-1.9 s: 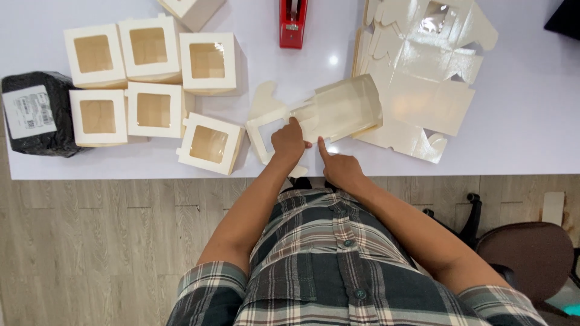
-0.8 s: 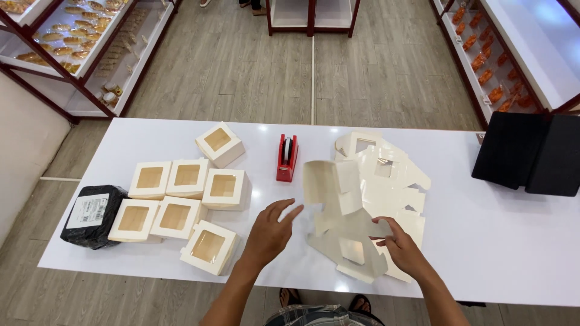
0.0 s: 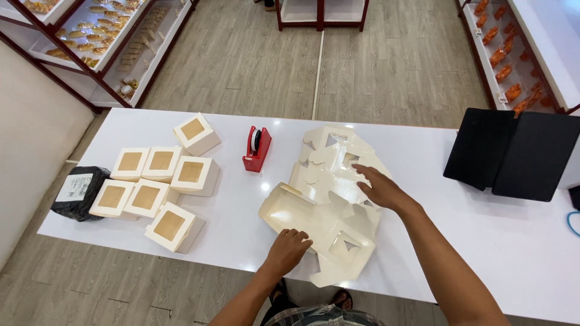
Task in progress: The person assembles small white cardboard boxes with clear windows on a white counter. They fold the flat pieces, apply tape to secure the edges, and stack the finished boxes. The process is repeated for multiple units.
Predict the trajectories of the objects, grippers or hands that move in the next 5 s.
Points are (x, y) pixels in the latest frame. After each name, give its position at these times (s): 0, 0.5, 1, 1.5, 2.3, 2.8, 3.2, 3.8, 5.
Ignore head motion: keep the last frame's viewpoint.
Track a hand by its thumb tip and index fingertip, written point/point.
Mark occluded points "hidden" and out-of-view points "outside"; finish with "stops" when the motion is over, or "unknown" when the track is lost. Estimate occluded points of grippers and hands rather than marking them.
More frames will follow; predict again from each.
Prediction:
white cardboard window box blank: (322, 228) (298, 223) (270, 223) (260, 211) (267, 216) (270, 219) (270, 221) (271, 222) (273, 203)
left hand: (298, 247)/(309, 245) (293, 234)/(294, 235) (237, 226)/(241, 221) (232, 222)/(242, 218) (234, 233)/(241, 237) (241, 240)/(251, 243) (237, 239)/(250, 240) (237, 243)/(249, 242) (242, 229)/(241, 235)
right hand: (360, 187)/(351, 171) (299, 249)/(300, 232) (270, 237)/(273, 233) (254, 226)/(252, 218) (253, 235)/(247, 236) (252, 244)/(247, 246) (258, 244)/(255, 244) (257, 246)/(250, 247) (273, 227)/(271, 227)

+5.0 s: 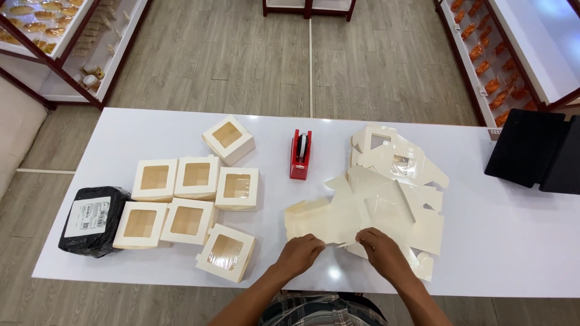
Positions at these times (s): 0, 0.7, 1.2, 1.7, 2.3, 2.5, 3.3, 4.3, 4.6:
white cardboard window box blank: (353, 216) (355, 217) (338, 223) (346, 213) (344, 235) (344, 234) (342, 233) (339, 230) (342, 235)
left hand: (320, 247)/(319, 253) (329, 240)/(328, 252) (331, 250)/(321, 260) (335, 250)/(332, 254) (325, 265)/(321, 272) (312, 262)/(306, 265) (310, 261)/(305, 266) (315, 265)/(308, 268) (313, 265)/(307, 270)
right hand: (361, 244)/(357, 243) (354, 231)/(346, 222) (343, 243)/(335, 243) (350, 241)/(344, 245) (340, 264)/(337, 267) (338, 262)/(335, 265) (334, 259)/(330, 261) (336, 257)/(333, 261) (333, 261)/(329, 266)

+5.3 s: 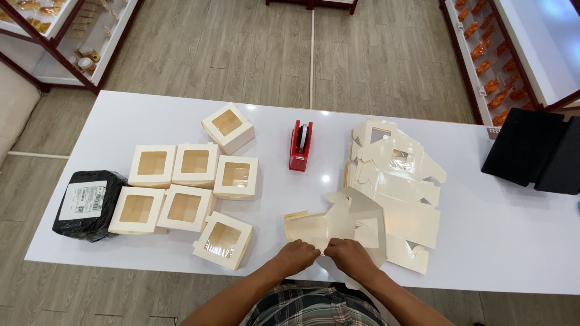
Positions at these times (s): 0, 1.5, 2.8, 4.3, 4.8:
white cardboard window box blank: (339, 226) (342, 230) (348, 213) (423, 256) (340, 292)
left hand: (307, 255)/(309, 259) (309, 257)/(309, 262) (335, 255)/(326, 261) (381, 287)/(386, 294) outside
right hand: (333, 253)/(329, 258) (332, 256)/(326, 261) (349, 242)/(340, 246) (422, 274)/(419, 278) outside

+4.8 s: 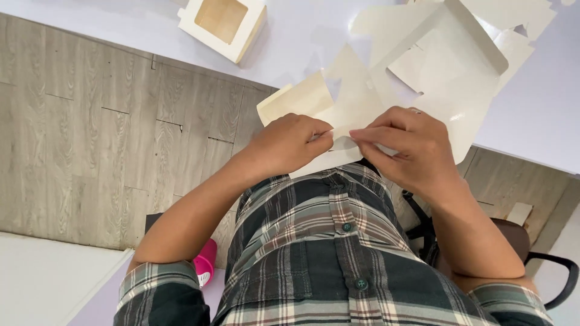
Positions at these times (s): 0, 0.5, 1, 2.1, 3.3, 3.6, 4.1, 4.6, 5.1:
white cardboard window box blank: (381, 95) (339, 123) (347, 119) (535, 56) outside outside outside (496, 92) (428, 60)
left hand: (330, 136)/(304, 147) (309, 155)/(296, 174) (316, 168)/(314, 163) (496, 63)/(454, 21) (403, 36)/outside (388, 2)/outside (478, 39)/outside (496, 94)/(486, 77) (422, 93)/(418, 98)
right hand: (359, 136)/(351, 136) (328, 154)/(318, 159) (337, 152)/(331, 156) (487, 106)/(483, 114) outside outside (510, 33)/(508, 6) (512, 96)/(497, 81) (442, 97)/(432, 95)

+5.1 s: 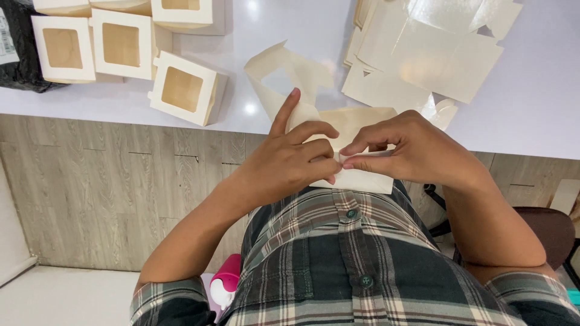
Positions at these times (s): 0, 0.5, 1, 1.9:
white cardboard window box blank: (331, 131) (284, 132) (280, 128) (351, 148)
left hand: (336, 158)/(325, 170) (279, 146)/(269, 159) (283, 168)/(280, 162) (356, 161)/(356, 112)
right hand: (347, 165)/(341, 162) (293, 161)/(290, 154) (292, 169)/(280, 139) (366, 156)/(364, 135)

